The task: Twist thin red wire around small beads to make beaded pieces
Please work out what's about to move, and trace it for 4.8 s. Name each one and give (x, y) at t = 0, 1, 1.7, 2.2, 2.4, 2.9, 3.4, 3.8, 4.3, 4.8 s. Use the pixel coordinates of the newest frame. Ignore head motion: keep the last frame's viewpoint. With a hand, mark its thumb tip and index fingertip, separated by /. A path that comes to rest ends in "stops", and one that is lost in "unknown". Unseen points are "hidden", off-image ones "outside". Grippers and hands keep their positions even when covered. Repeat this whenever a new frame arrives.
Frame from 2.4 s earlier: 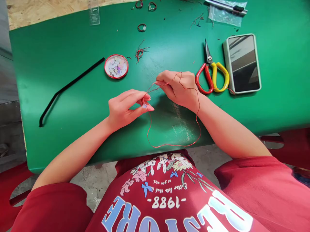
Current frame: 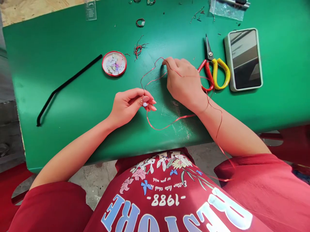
beaded piece with thin red wire: (145, 104) (147, 102) (141, 102) (144, 101) (141, 95) (142, 101) (145, 93) stops
left hand: (151, 96)/(152, 102) (151, 97)/(152, 102) (152, 96)/(154, 100) (150, 94)/(153, 97) (147, 89)/(149, 88) (145, 93)/(150, 90) (145, 93)/(151, 93) (145, 88)/(147, 88) (144, 91)/(150, 85) (142, 93)/(148, 86)
right hand: (167, 69)/(161, 68) (172, 67)/(168, 68) (151, 91)/(147, 93) (160, 67)/(153, 71) (154, 87)/(146, 77) (145, 107)/(142, 107) (145, 99)/(139, 95) (145, 97)/(144, 97) (145, 93)/(140, 85) (145, 95)/(140, 88)

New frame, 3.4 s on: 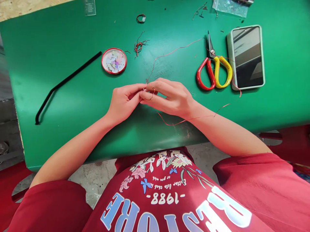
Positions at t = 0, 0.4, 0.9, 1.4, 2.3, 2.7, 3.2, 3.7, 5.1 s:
beaded piece with thin red wire: (145, 92) (147, 88) (146, 87) (145, 89) (145, 90) (147, 93) (147, 95) (149, 99) (153, 111)
left hand: (145, 91)/(151, 91) (146, 86)/(148, 86) (144, 89)/(151, 83) (142, 91)/(149, 84) (141, 90)/(141, 90) (142, 92)/(144, 95) (145, 93)/(144, 94) (148, 95)/(147, 94) (159, 106)/(160, 107)
right hand: (145, 97)/(139, 93) (146, 96)/(145, 95) (145, 91)/(140, 83) (145, 93)/(141, 86) (144, 98)/(143, 84) (145, 91)/(139, 77) (155, 92)/(144, 89) (152, 96)/(149, 91) (153, 78)/(159, 86)

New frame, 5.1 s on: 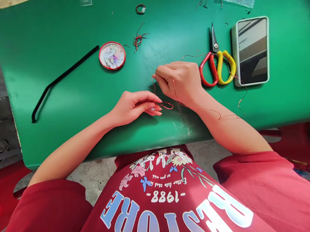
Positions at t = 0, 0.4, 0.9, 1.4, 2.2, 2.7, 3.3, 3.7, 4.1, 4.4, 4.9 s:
beaded piece with thin red wire: (153, 108) (153, 108) (149, 100) (147, 98) (143, 97) (144, 98) (146, 100) (146, 103) (146, 100) (147, 95) (147, 96)
left hand: (159, 103)/(161, 104) (158, 104)/(160, 103) (153, 94)/(153, 95) (152, 91)/(148, 91) (148, 86)/(144, 91) (151, 88)/(145, 91) (151, 91)/(147, 93) (152, 94)/(148, 96) (152, 94)/(146, 97) (147, 91)/(145, 93) (148, 90)/(146, 92)
right hand: (153, 74)/(159, 82) (157, 74)/(160, 81) (150, 86)/(141, 67) (152, 86)/(152, 92) (147, 85)/(160, 86) (153, 86)/(148, 85) (149, 94)/(149, 95) (149, 99)/(157, 99) (144, 98)/(162, 96) (148, 87)/(160, 94) (151, 91)/(149, 94)

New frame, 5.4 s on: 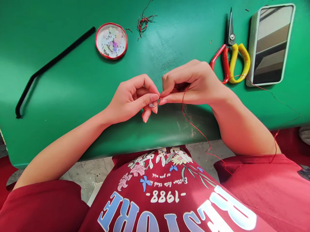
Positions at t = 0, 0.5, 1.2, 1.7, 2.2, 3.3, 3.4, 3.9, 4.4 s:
beaded piece with thin red wire: (153, 104) (152, 103) (156, 107) (153, 101) (150, 97) (155, 107) (156, 110) (152, 107) (150, 98)
left hand: (163, 96)/(154, 99) (162, 98)/(152, 102) (161, 102)/(156, 104) (157, 96)/(151, 100) (156, 89)/(146, 95) (164, 102)/(153, 105) (168, 105)/(153, 107) (162, 102)/(150, 103) (160, 87)/(147, 94)
right hand: (156, 105)/(167, 100) (155, 106)/(164, 104) (158, 106)/(165, 103) (151, 99)/(163, 93) (146, 88)/(164, 90) (157, 104)/(164, 106) (158, 110)/(167, 107) (154, 104)/(164, 102) (154, 91)/(164, 97)

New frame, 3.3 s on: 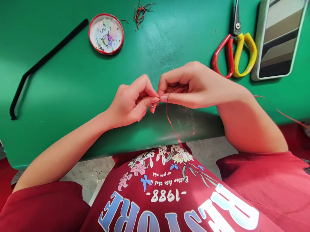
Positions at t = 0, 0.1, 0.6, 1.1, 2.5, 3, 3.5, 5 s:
beaded piece with thin red wire: (154, 104) (155, 108) (151, 105) (148, 95) (142, 84) (143, 85) stops
left hand: (164, 99)/(152, 103) (167, 103)/(152, 105) (160, 99)/(148, 100) (159, 84)/(145, 91) (146, 71)/(136, 80) (148, 73)/(137, 81) (144, 72)/(137, 80) (145, 75)/(141, 81)
right hand: (156, 102)/(164, 103) (156, 108)/(166, 104) (152, 102)/(164, 99) (152, 88)/(163, 93) (189, 45)/(169, 76) (155, 78)/(171, 79) (153, 79)/(165, 83) (153, 80)/(144, 81)

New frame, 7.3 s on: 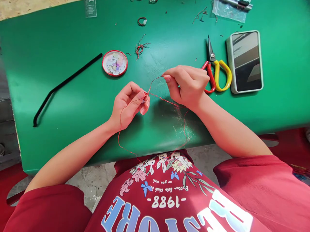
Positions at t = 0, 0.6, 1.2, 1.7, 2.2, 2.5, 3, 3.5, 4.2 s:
left hand: (148, 93)/(142, 97) (141, 85)/(136, 99) (149, 91)/(143, 102) (150, 95)/(142, 104) (150, 92)/(139, 102) (151, 93)/(139, 104) (146, 89)/(138, 102) (146, 88)/(138, 101) (148, 91)/(141, 102)
right hand: (163, 76)/(159, 81) (163, 76)/(162, 82) (163, 76)/(161, 82) (160, 78)/(161, 82) (152, 97)/(143, 96) (155, 93)/(157, 93) (167, 76)/(154, 78) (151, 100)/(151, 98) (217, 36)/(215, 43)

